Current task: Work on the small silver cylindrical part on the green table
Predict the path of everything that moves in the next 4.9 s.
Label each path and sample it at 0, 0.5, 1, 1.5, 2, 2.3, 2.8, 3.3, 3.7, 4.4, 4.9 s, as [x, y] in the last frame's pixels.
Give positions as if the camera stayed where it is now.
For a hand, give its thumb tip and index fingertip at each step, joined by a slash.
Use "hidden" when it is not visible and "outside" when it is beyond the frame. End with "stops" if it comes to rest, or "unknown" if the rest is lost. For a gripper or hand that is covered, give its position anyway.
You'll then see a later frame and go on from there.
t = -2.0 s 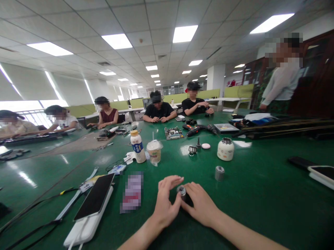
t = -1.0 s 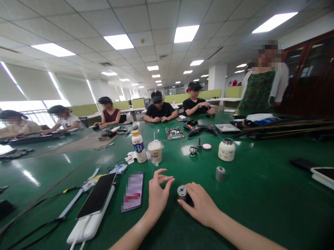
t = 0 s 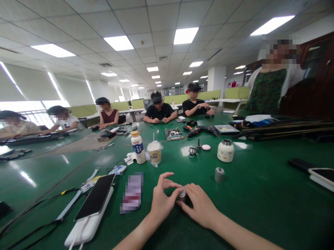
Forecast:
left hand: [180, 188]/[173, 175] [179, 189]/[177, 179] [184, 195]/[182, 180] [183, 194]/[180, 180] [180, 190]/[178, 180] [179, 185]/[175, 180] [170, 184]/[169, 181] [180, 190]/[178, 186] [178, 190]/[176, 181] [179, 191]/[177, 179] [180, 188]/[176, 182]

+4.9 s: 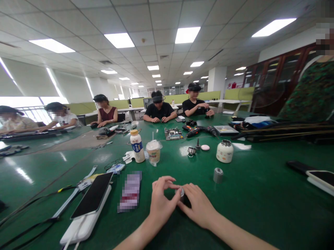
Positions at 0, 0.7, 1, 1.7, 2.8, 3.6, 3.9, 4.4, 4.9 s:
left hand: [178, 188]/[174, 182] [170, 180]/[168, 177] [181, 189]/[177, 186] [177, 190]/[176, 180] [175, 184]/[172, 177] [174, 182]/[170, 177] [179, 186]/[174, 180] [177, 191]/[176, 183] [178, 191]/[176, 181]

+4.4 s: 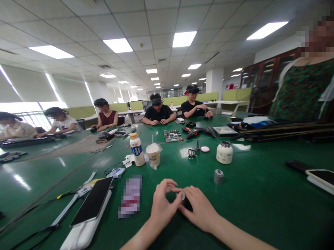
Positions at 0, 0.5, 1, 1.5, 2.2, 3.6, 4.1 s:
left hand: [178, 194]/[177, 186] [179, 194]/[177, 184] [178, 194]/[177, 183] [174, 185]/[171, 182] [170, 184]/[165, 179] [180, 195]/[172, 177] [180, 195]/[173, 178]

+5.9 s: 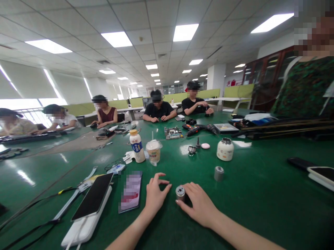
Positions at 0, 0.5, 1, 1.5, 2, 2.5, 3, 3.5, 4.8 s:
left hand: [169, 184]/[166, 176] [179, 188]/[175, 182] [179, 191]/[176, 181] [179, 189]/[177, 183] [177, 185]/[175, 180] [171, 185]/[169, 180] [179, 188]/[174, 181] stops

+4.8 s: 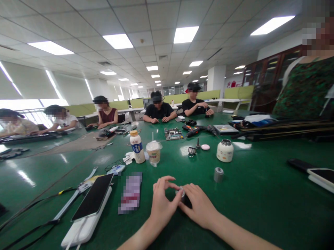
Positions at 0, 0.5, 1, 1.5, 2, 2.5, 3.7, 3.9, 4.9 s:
left hand: [179, 190]/[175, 181] [168, 181]/[166, 178] [175, 182]/[170, 177] [175, 194]/[178, 182] [176, 193]/[179, 180] [176, 191]/[175, 179] [171, 182]/[169, 177] [169, 185]/[168, 180] [176, 192]/[177, 183]

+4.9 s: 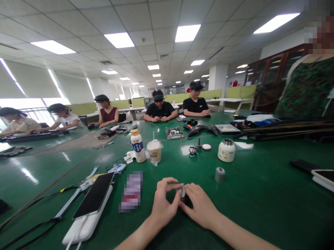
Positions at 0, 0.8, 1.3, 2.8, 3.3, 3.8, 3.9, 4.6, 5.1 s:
left hand: [177, 191]/[177, 183] [179, 190]/[179, 188] [179, 190]/[176, 184] [179, 190]/[177, 183] [180, 191]/[180, 183] [179, 190]/[180, 183] [180, 191]/[179, 183] [171, 187]/[170, 180] [177, 187]/[172, 181]

